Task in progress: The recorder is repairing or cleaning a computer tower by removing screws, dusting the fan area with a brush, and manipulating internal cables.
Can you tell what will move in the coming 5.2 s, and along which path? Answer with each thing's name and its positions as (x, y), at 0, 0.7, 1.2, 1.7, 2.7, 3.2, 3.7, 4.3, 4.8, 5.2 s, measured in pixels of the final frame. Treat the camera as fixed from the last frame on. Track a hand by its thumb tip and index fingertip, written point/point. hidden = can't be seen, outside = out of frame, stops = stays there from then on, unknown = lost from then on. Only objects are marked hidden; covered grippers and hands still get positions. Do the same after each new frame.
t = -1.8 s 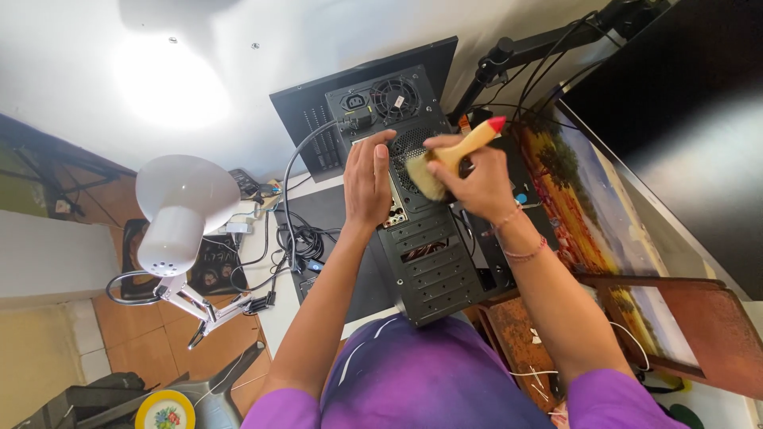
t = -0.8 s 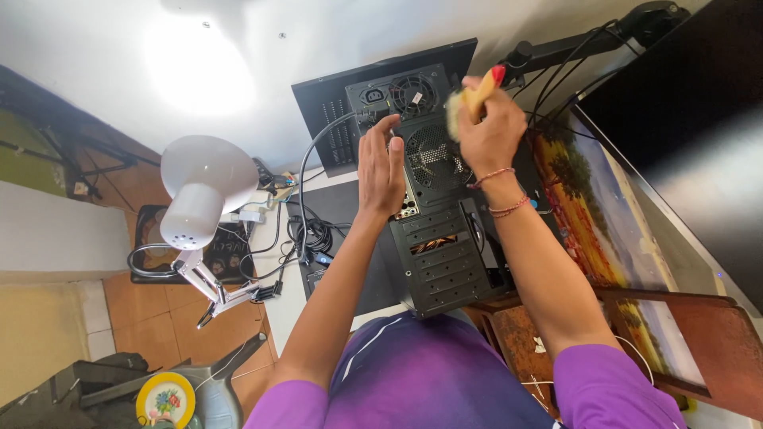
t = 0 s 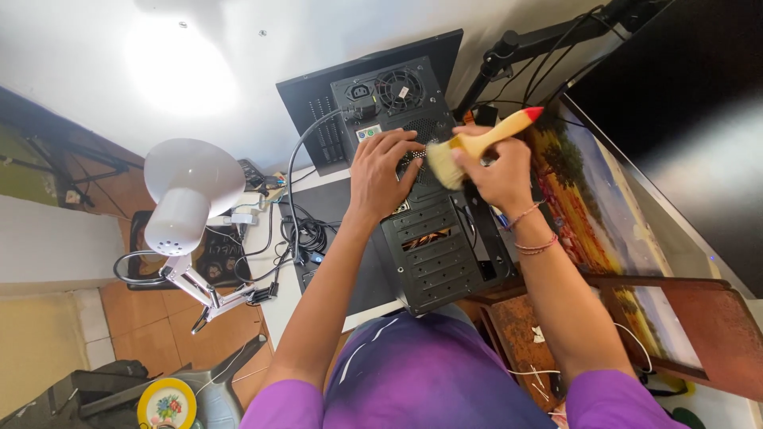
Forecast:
wide paintbrush with red-tipped wooden handle: (475, 145) (496, 143) (500, 140) (525, 152) (506, 215) (476, 224) stops
left hand: (418, 159)/(417, 147) (418, 158)/(419, 147) (414, 151)/(417, 119) (426, 159)/(426, 147) (558, 175)/(555, 160) (539, 166)/(533, 154) (548, 143)/(544, 126) (437, 203)/(431, 189) (325, 237)/(326, 230) (386, 225)/(386, 214)
right hand: (452, 158)/(454, 138) (480, 140)/(485, 119) (482, 141)/(487, 120) (507, 153)/(515, 133) (505, 221)/(510, 206) (496, 215)/(487, 207) (501, 176)/(499, 177) (454, 197)/(453, 190) (357, 225)/(358, 218) (404, 206)/(398, 197)

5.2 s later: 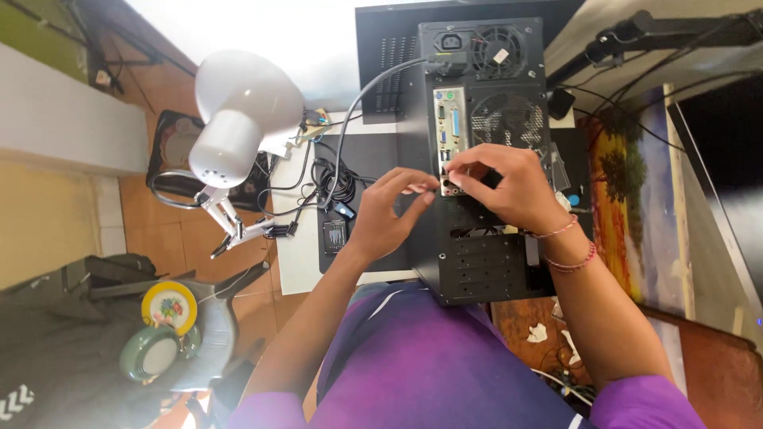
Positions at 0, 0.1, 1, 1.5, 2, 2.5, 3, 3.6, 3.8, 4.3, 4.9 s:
left hand: (429, 193)/(431, 182) (462, 183)/(466, 173) (628, 116)/(635, 105) (591, 127)/(596, 106) (570, 147)/(579, 121) (560, 150)/(556, 125) (580, 152)/(586, 124) (623, 156)/(628, 134) (620, 156)/(624, 136) (617, 158)/(621, 139) (611, 159)/(610, 142)
right hand: (454, 178)/(450, 167) (493, 178)/(492, 166) (656, 171)/(651, 166) (622, 155)/(617, 151) (587, 158)/(581, 154) (571, 161)/(564, 158) (588, 151)/(582, 150) (531, 224)/(532, 212) (525, 229)/(525, 207) (545, 226)/(547, 206) (513, 169)/(509, 152)

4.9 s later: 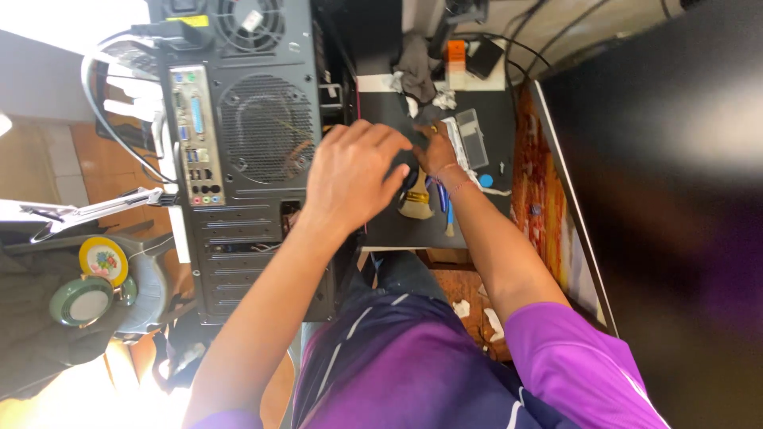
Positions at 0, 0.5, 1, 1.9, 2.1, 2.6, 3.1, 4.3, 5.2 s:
red toothbrush: hidden hidden hidden hidden hidden hidden hidden (400, 203) (399, 183)
left hand: (404, 171)/(401, 149) (355, 165)/(354, 135) (209, 171)/(175, 138) (197, 180)/(177, 155) (189, 182)/(169, 155) (193, 195)/(211, 166) (209, 198)/(221, 173) (308, 215)/(237, 157) (326, 226)/(276, 150)
right hand: (415, 149)/(415, 129) (399, 129)/(402, 121) (298, 162)/(313, 117) (346, 139)/(324, 135) (364, 146)/(370, 149) (371, 218)/(371, 203) (368, 208)/(370, 203) (413, 206)/(413, 206) (432, 159)/(428, 152)

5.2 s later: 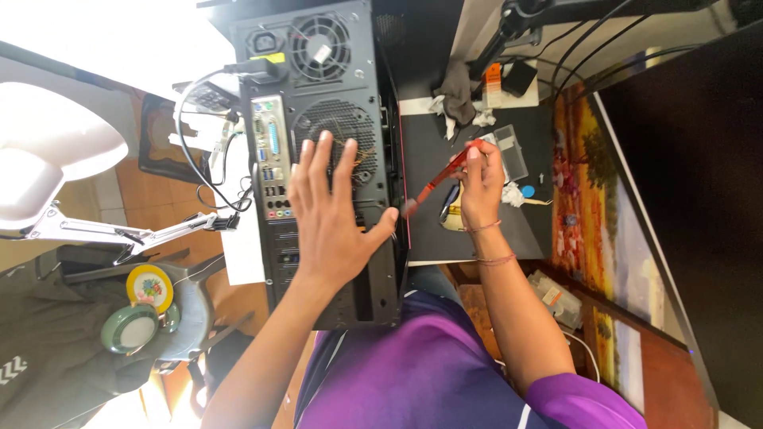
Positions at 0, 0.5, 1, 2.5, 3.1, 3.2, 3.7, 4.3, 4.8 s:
red toothbrush: (442, 176) (423, 161) (388, 181) (355, 190) (368, 180) (364, 180) (375, 169) (377, 180) (395, 168)
left hand: (392, 213)/(349, 142) (393, 212)/(346, 148) (312, 202)/(312, 167) (324, 220)/(289, 141) (332, 218)/(297, 141) (333, 217)/(299, 141) (340, 207)/(305, 140) (338, 206)/(309, 143) (337, 205)/(310, 146)
right hand: (474, 150)/(468, 145) (414, 167)/(407, 172) (404, 171)/(394, 169) (376, 209)/(358, 187) (389, 186)/(380, 170) (381, 187)/(380, 172) (394, 173)/(388, 154) (394, 188)/(390, 170) (411, 177)/(410, 160)

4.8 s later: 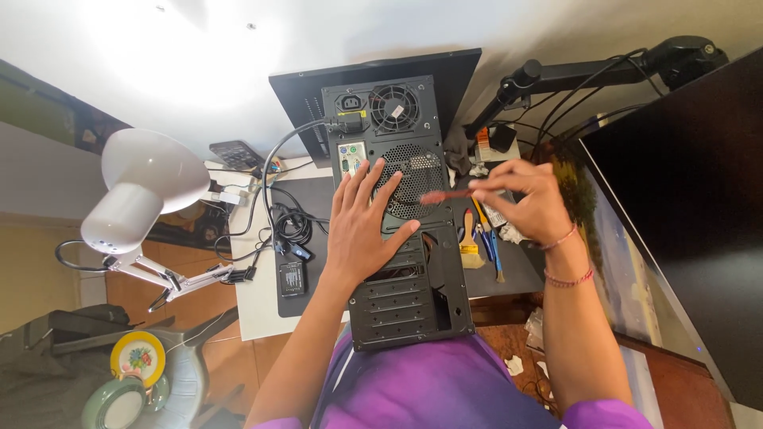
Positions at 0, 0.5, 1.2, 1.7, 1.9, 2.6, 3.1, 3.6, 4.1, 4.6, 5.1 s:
red toothbrush: (461, 192) (459, 181) (467, 180) (457, 180) (458, 176) (452, 172) (433, 190) (427, 192) (420, 188) (414, 180) (413, 167)
left hand: (418, 223)/(397, 173) (418, 222)/(400, 174) (416, 222)/(400, 175) (415, 221)/(399, 173) (416, 223)/(398, 175) (415, 222)/(383, 163) (409, 223)/(365, 159) (410, 223)/(361, 160) (407, 220)/(365, 165) stops
right hand: (475, 198)/(476, 184) (473, 186)/(474, 172) (486, 184)/(485, 169) (473, 183)/(472, 170) (473, 182)/(473, 170) (469, 173)/(468, 160) (450, 193)/(448, 181) (444, 196)/(441, 183) (435, 192)/(435, 181) (427, 184)/(426, 172) (427, 170)/(425, 160)

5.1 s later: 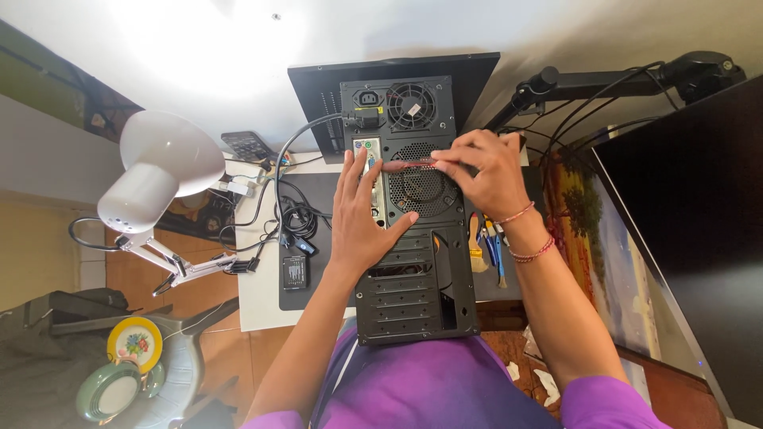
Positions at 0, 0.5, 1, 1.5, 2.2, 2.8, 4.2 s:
red toothbrush: (423, 163) (451, 152) (455, 154) (471, 167) (463, 168) (462, 182) (477, 160)
left hand: (416, 216)/(377, 161) (417, 216)/(380, 162) (417, 216)/(380, 162) (416, 217)/(380, 165) (416, 216)/(380, 164) (425, 228)/(380, 160) (430, 238)/(391, 159)
right hand: (437, 167)/(435, 157) (465, 160)/(466, 148) (471, 162)/(471, 150) (489, 176)/(490, 162) (479, 170)/(480, 158) (477, 188)/(481, 174) (490, 164)/(495, 153)

